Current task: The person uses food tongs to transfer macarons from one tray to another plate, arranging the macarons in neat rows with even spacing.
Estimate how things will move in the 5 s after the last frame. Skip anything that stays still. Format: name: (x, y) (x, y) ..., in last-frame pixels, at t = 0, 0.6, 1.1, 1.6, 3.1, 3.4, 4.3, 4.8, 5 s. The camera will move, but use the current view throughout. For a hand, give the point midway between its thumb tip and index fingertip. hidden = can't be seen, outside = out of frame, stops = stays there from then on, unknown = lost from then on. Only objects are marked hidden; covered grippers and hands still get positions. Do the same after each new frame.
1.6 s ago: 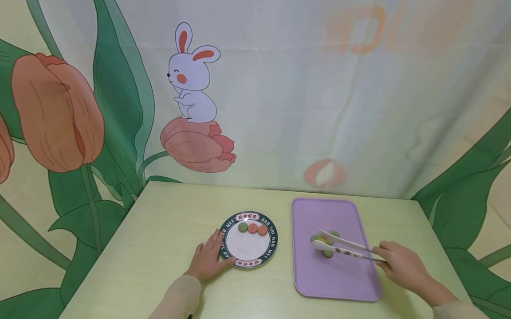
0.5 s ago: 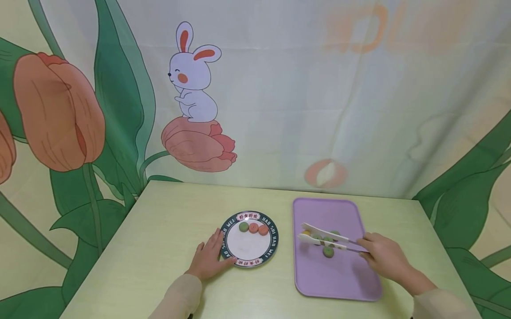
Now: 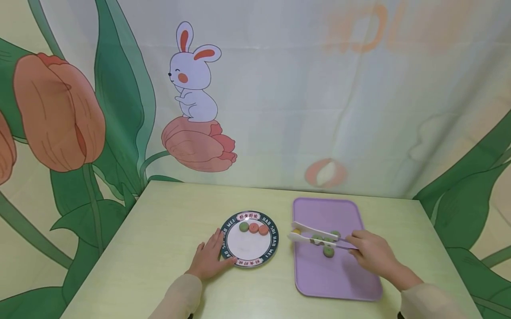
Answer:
white food tongs: (323, 237) (315, 237) (308, 237) (303, 235) (278, 236) (274, 236) (269, 236) stops
yellow macaron: (296, 231) (289, 231) (282, 231) (277, 231) (253, 232) (251, 233) (247, 232) stops
right hand: (332, 237) (323, 234) (318, 234) (313, 233) (288, 231) (287, 231) (281, 232) stops

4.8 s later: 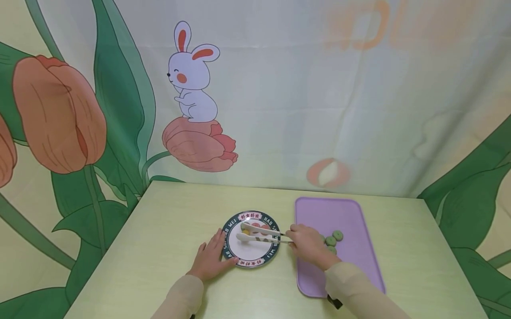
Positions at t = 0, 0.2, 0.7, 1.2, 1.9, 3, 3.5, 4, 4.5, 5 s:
white food tongs: (267, 235) (268, 235) (264, 236) (265, 237) (270, 234) (282, 240) (288, 242) (294, 242) (302, 242) (310, 243)
right hand: (280, 231) (279, 231) (277, 232) (277, 232) (283, 230) (295, 233) (301, 235) (307, 236) (310, 236) (319, 236)

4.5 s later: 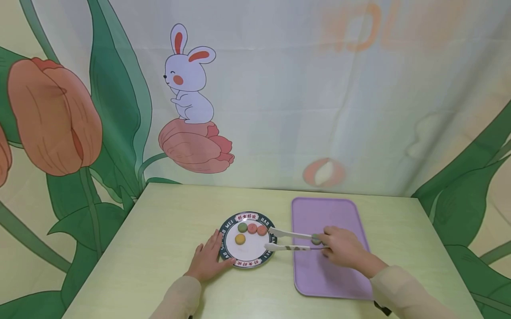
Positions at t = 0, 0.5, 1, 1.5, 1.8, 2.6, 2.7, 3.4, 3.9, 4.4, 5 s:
white food tongs: (299, 242) (307, 242) (317, 241) (323, 239) (327, 239) (336, 241) (337, 241) stops
right hand: (307, 235) (316, 235) (323, 236) (328, 236) (334, 237) (342, 239) stops

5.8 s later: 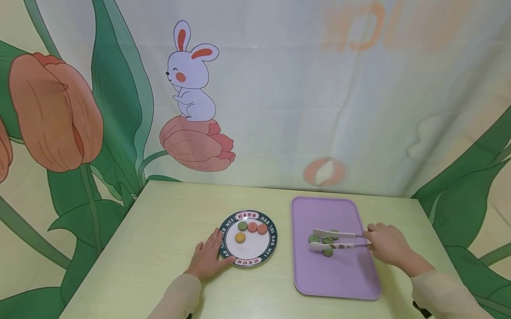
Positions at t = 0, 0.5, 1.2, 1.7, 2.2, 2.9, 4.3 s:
white food tongs: (343, 240) (341, 237) (340, 239) (337, 240) (334, 238) (327, 235) (300, 234)
green macaron: (314, 239) (314, 239) (314, 237) (311, 234) (308, 232) (301, 230) (273, 230)
right hand: (349, 234) (347, 230) (345, 235) (342, 236) (340, 234) (333, 232) (310, 230)

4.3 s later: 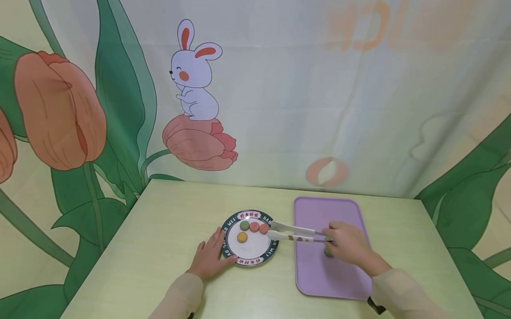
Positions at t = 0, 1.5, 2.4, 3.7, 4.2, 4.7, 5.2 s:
white food tongs: (302, 234) (283, 237) (278, 239) (278, 236) (286, 237) (291, 239) (298, 240)
green macaron: (275, 229) (259, 233) (254, 235) stops
right hand: (312, 230) (294, 231) (288, 231) (289, 228) (297, 230) (303, 232) (309, 234)

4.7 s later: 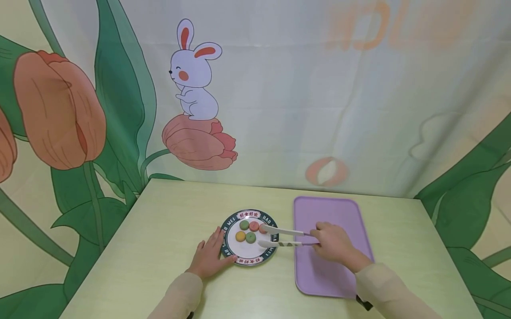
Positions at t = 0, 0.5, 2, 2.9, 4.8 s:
white food tongs: (291, 238) (298, 240) (318, 243) (328, 244) (350, 251)
right hand: (302, 231) (309, 234) (324, 235) (336, 239) (356, 246)

